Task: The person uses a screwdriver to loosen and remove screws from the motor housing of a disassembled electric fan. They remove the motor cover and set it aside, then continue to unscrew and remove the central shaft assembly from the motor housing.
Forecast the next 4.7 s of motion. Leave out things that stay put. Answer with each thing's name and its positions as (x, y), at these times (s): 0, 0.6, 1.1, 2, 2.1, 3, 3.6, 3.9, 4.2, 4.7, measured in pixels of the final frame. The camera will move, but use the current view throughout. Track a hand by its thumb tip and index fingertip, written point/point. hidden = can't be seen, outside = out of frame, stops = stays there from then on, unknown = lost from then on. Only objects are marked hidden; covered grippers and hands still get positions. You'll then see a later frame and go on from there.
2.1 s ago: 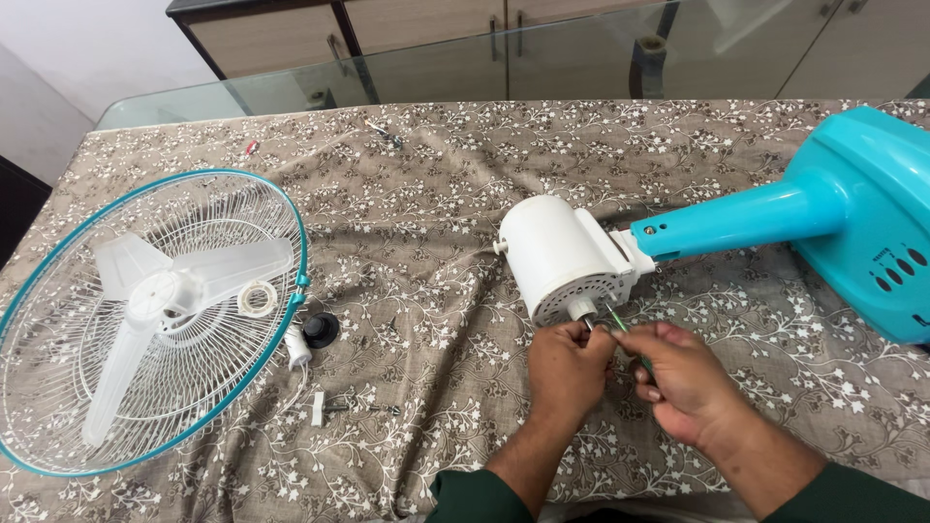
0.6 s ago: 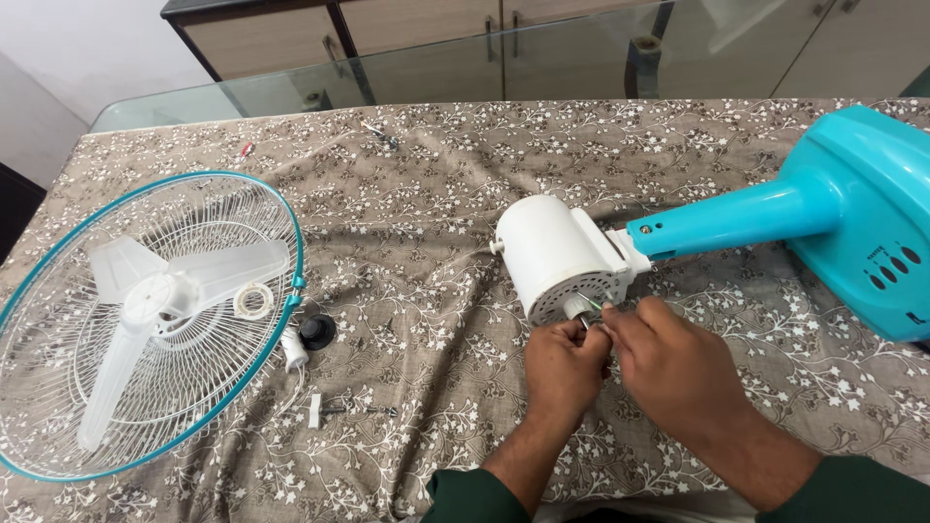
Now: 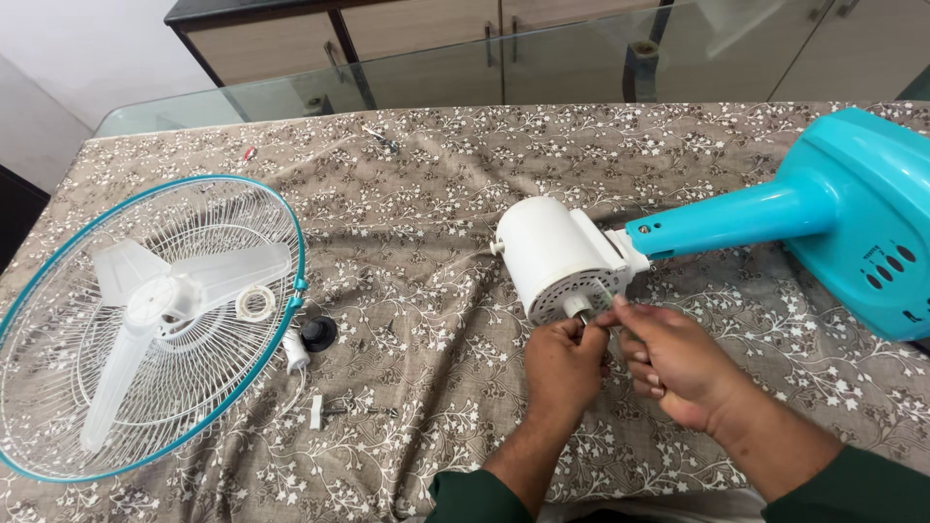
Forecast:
teal fan body with white motor housing: (557, 259) (558, 254) (568, 237) (639, 297) (639, 309) (616, 330) (623, 340) stops
green screwdriver: (610, 298) (597, 306) (602, 279) (720, 344) (730, 347) (683, 263) (665, 271) (656, 280) (659, 281) (668, 291)
left hand: (598, 324)/(606, 344) (581, 316)/(589, 326) (575, 301)/(592, 285) (632, 265)/(629, 255) (627, 281)/(625, 273) (610, 292)/(617, 281) (613, 295)/(617, 289) (608, 291)/(613, 285) (615, 294)/(617, 283) (609, 291)/(614, 276)
right hand: (629, 309)/(611, 329) (600, 321)/(599, 347) (597, 299)/(607, 324) (717, 314)/(721, 294) (740, 313)/(722, 309) (654, 289)/(712, 210) (638, 299)/(692, 226) (640, 300)/(677, 243) (638, 289)/(687, 249) (661, 297)/(698, 268)

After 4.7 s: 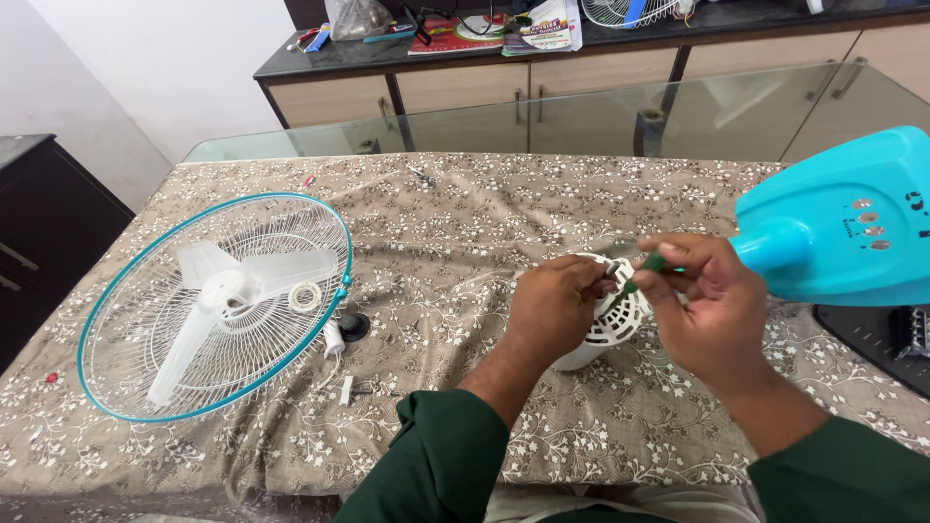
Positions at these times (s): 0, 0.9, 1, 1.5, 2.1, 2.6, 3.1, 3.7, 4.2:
green screwdriver: (644, 272) (636, 274) (628, 269) (630, 270) (635, 275) (637, 268) (623, 268) (639, 262) (635, 267)
right hand: (638, 277)/(665, 253) (627, 279)/(643, 249) (630, 287)/(645, 249) (633, 288)/(643, 245) (628, 281)/(651, 247) (623, 274)/(661, 226) (619, 287)/(636, 250) (627, 269)/(657, 239) (620, 273)/(642, 236)

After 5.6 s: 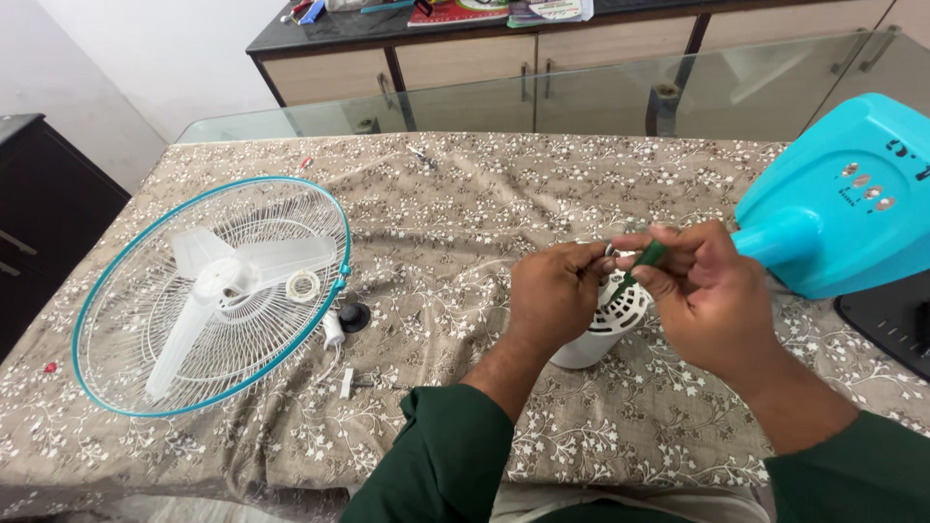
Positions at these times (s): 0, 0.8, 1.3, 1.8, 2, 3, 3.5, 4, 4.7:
green screwdriver: (641, 264) (651, 249) (641, 256) (651, 247) (642, 255) (666, 229) (658, 230) (646, 231) (642, 219)
right hand: (635, 271)/(657, 240) (633, 254)/(669, 224) (639, 270)/(651, 219) (642, 261)/(647, 208) (638, 271)/(631, 227) (658, 232)/(666, 185) (653, 240)/(654, 191) (632, 248)/(644, 193) (640, 237)/(662, 195)

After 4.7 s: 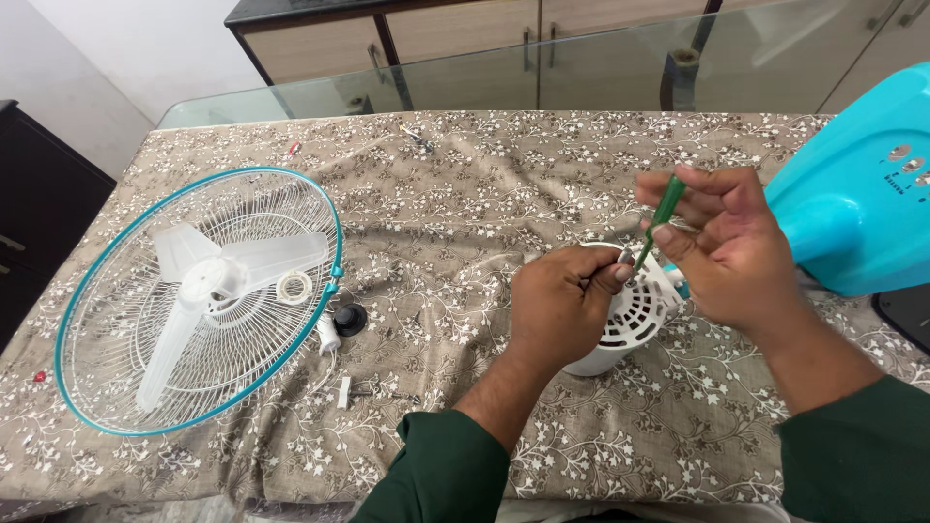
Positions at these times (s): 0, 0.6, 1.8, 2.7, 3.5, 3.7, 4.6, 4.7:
teal fan body with white motor housing: (628, 315) (632, 313) (630, 320) (634, 321) (615, 300) (620, 303) stops
green screwdriver: (661, 215) (659, 217) (666, 226) (676, 231) (708, 228) (687, 215) (651, 210) (646, 209)
left hand: (630, 264)/(622, 256) (634, 266)/(623, 255) (634, 273)/(627, 265) (631, 273)/(629, 266) (634, 315)/(553, 236) (634, 329)/(557, 246) stops
right hand: (657, 235)/(685, 188) (643, 236)/(680, 185) (639, 242)/(682, 190) (677, 253)/(706, 205) (697, 225)/(755, 193) (679, 220)/(727, 186) (648, 219)/(682, 180) (642, 222)/(674, 170)

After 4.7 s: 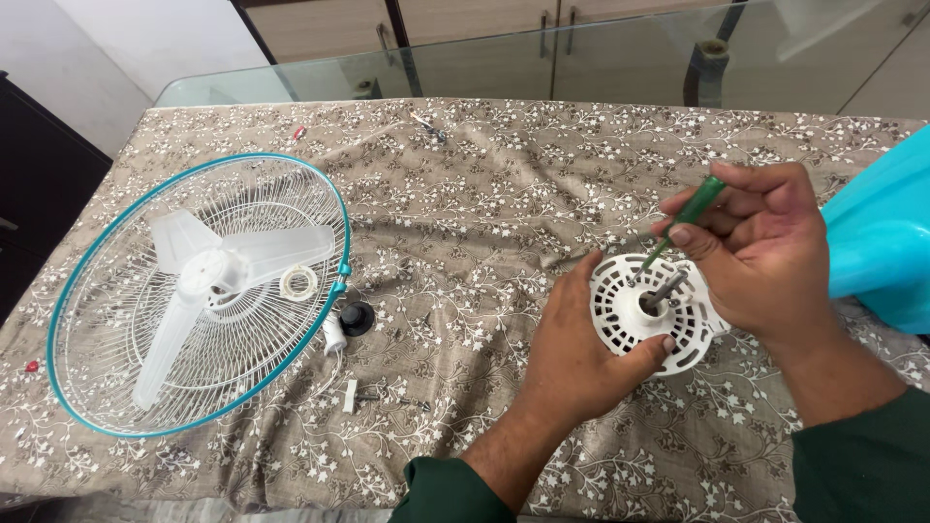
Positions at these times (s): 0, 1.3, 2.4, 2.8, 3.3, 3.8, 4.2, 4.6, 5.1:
teal fan body with white motor housing: (651, 312) (648, 313) (634, 316) (634, 316) (640, 314) (622, 329) (554, 258) (554, 210) (563, 213)
green screwdriver: (684, 218) (646, 219) (872, 257) (804, 352) (811, 327) (816, 318) (748, 295) (717, 266) (759, 281)
left hand: (663, 343)/(588, 252) (660, 345)/(591, 254) (610, 357)/(557, 310) (550, 349)/(617, 384) (563, 322)/(665, 343) (545, 337)/(625, 332) (489, 256)/(550, 252) (503, 223)/(531, 226) (514, 232)/(518, 229)
right hand: (678, 232)/(719, 177) (648, 236)/(660, 187) (836, 266)/(860, 258) (844, 282)/(810, 291) (845, 254)/(813, 278) (865, 267)/(814, 276) (787, 252)/(763, 265) (760, 233)/(746, 229) (764, 235)/(759, 236)

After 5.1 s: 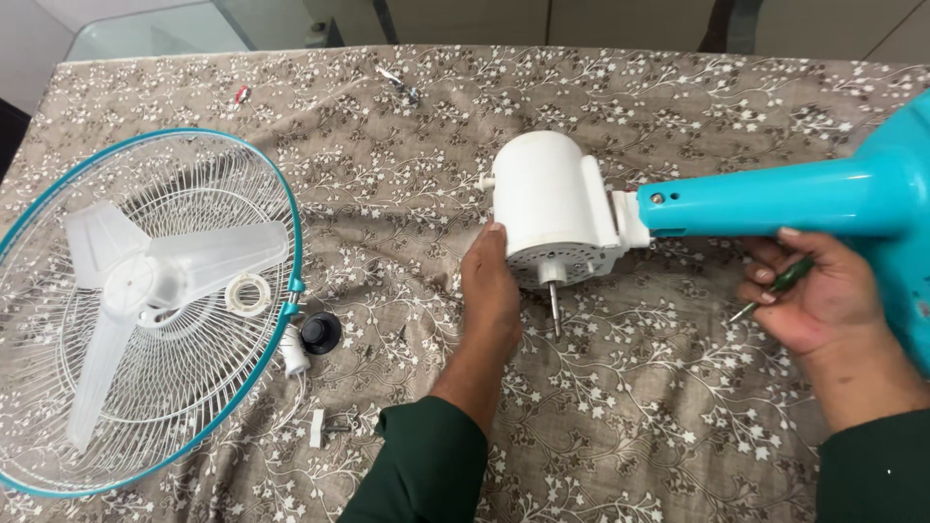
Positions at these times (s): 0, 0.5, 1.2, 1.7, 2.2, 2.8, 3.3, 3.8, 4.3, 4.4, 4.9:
green screwdriver: (777, 285) (749, 341) (561, 415) (362, 361) (331, 367) stops
teal-rimmed fan grille with blade and ring nut: (142, 302) (142, 302) (142, 302) (142, 302) (142, 302) (142, 302) (154, 301) (141, 302) (113, 303) (120, 308) (135, 305)
left hand: (495, 231)/(502, 222) (485, 252)/(481, 221) (543, 478)/(542, 463) (354, 401)/(346, 390) (382, 409)/(361, 387) (183, 414)/(136, 405) (250, 401)/(239, 399) (215, 401)/(202, 403) (183, 413)/(114, 412) (193, 431)/(141, 419) (203, 408)/(195, 409)
right hand: (788, 232)/(781, 232) (748, 288)/(728, 287) (575, 352)/(544, 390) (531, 408)/(542, 383) (533, 409)/(546, 385) (528, 406)/(544, 386) (526, 402)/(542, 381) stops

